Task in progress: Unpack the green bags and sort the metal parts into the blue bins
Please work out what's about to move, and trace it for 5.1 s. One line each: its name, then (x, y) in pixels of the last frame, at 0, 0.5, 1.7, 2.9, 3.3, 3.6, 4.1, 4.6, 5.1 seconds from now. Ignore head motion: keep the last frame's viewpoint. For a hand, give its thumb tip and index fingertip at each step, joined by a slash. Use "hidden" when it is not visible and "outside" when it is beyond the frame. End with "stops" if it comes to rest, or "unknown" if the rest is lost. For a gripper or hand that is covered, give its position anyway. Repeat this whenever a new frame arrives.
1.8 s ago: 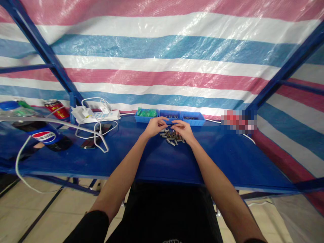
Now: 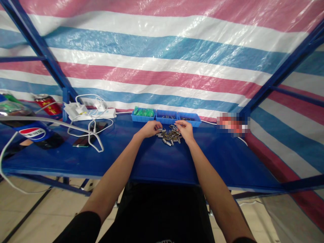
small metal part: (161, 128) (161, 120) (166, 125) (166, 123) (166, 124) (168, 124) (173, 118) hidden hidden
left hand: (161, 132)/(162, 130) (162, 120)/(162, 120) (166, 124)/(165, 122) (166, 120)/(166, 121) (168, 122)/(167, 122) (169, 125)/(169, 123) (164, 132)/(166, 131) (163, 133)/(165, 130) (167, 122)/(165, 123)
right hand: (175, 124)/(175, 123) (174, 124)/(173, 123) (169, 124)/(169, 124) (171, 125)/(171, 121) (168, 126)/(168, 124) (168, 125)/(168, 124) (173, 122)/(173, 118) (172, 123)/(173, 121) (168, 127)/(169, 124)

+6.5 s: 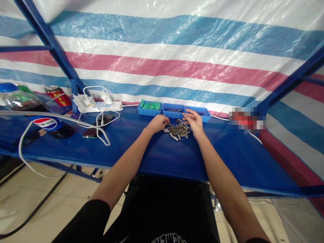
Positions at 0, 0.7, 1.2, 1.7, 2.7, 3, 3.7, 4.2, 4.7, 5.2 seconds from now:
left hand: (166, 123)/(170, 124) (168, 121)/(172, 120) (175, 122)/(175, 114) (175, 123)/(177, 115) (166, 124)/(169, 125) (171, 122)/(172, 119) (175, 117)/(172, 113) (177, 118)/(175, 115) (168, 117)/(169, 110) (165, 118)/(167, 111)
right hand: (184, 115)/(185, 110) (181, 117)/(182, 112) (179, 119)/(179, 115) (177, 121)/(176, 119) (187, 116)/(190, 113) (182, 118)/(184, 115) (179, 119)/(179, 118) (180, 120)/(180, 118) (189, 116)/(189, 111) (187, 117)/(186, 113)

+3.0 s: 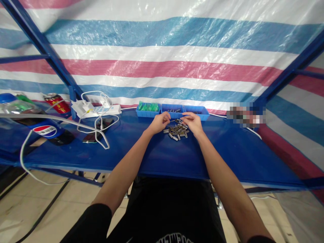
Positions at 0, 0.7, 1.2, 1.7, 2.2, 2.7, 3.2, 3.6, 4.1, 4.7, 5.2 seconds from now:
left hand: (170, 122)/(171, 119) (174, 117)/(171, 113) (176, 118)/(173, 115) (166, 118)/(167, 111) (164, 118)/(165, 111) (166, 119)/(169, 112) (174, 126)/(179, 124) (169, 125)/(172, 126) (169, 124)/(174, 124) (174, 120)/(174, 116) (175, 118)/(172, 116)
right hand: (180, 118)/(182, 115) (178, 119)/(177, 118) (178, 120)/(178, 118) (187, 115)/(187, 111) (185, 117)/(184, 112) (188, 117)/(187, 108) (184, 123)/(180, 121) (182, 122)/(179, 120) (181, 121)/(178, 120) (178, 122)/(177, 118) (177, 122)/(177, 119)

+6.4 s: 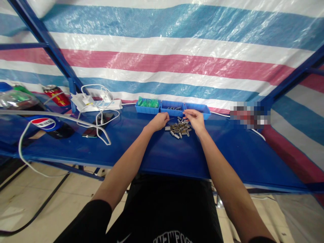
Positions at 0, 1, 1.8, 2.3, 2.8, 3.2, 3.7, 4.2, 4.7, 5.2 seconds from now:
small metal part: (168, 120) (177, 118) hidden hidden hidden hidden hidden hidden hidden hidden
small metal part: hidden hidden hidden hidden (171, 119) (177, 120) (178, 118) hidden hidden hidden
left hand: (168, 119)/(169, 121) (177, 119)/(177, 116) (170, 123)/(171, 124) (169, 124)/(170, 125) (171, 121)/(171, 121) (176, 122)/(175, 119) (175, 120)/(176, 118) (170, 126)/(171, 126) (169, 123)/(170, 124) (172, 121)/(171, 118)
right hand: (185, 113)/(184, 111) (179, 119)/(179, 117) (192, 112)/(192, 109) (190, 112)/(190, 110) (188, 114)/(187, 111) (178, 121)/(178, 118) (180, 118)/(180, 117) (192, 111)/(193, 109) (189, 114)/(188, 111) (179, 120)/(178, 116)

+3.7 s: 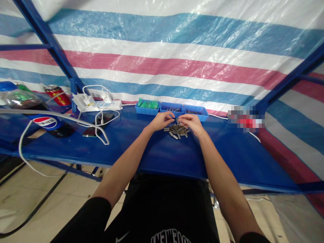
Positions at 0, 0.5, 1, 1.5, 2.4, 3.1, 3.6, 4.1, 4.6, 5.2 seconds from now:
left hand: (174, 121)/(175, 119) (169, 126)/(170, 127) (168, 123)/(169, 124) (171, 122)/(170, 118) (174, 127)/(175, 125) (172, 127)/(172, 124) (172, 126)/(170, 121) (171, 120)/(169, 116) (174, 115)/(170, 115) (176, 117)/(172, 116)
right hand: (179, 119)/(179, 118) (190, 113)/(191, 110) (187, 115)/(187, 112) (178, 121)/(177, 117) (189, 113)/(190, 109) (187, 114)/(187, 111) (185, 115)/(186, 112) (183, 115)/(183, 113) (175, 121)/(176, 118) (176, 120)/(177, 119)

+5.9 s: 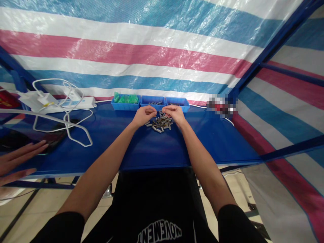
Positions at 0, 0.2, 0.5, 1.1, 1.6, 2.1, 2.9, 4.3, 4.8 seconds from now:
small metal part: hidden hidden hidden (148, 119) (151, 114) (153, 110) (157, 103) hidden hidden
small metal part: hidden hidden hidden (144, 125) (144, 125) (144, 125) (146, 124) (153, 112) (153, 112)
left hand: (159, 114)/(156, 113) (155, 115)/(156, 115) (151, 118)/(152, 117) (149, 122)/(150, 120) (153, 114)/(152, 114) (153, 106)/(151, 108) (149, 125)/(147, 122) (153, 111)/(152, 112) (155, 110)/(153, 114)
right hand: (162, 110)/(163, 109) (171, 103)/(171, 101) (169, 106)/(170, 105) (164, 111)/(163, 110) (166, 109)/(166, 109) (155, 115)/(156, 111) (155, 104)/(156, 102) (154, 116)/(155, 111) (155, 114)/(155, 113)

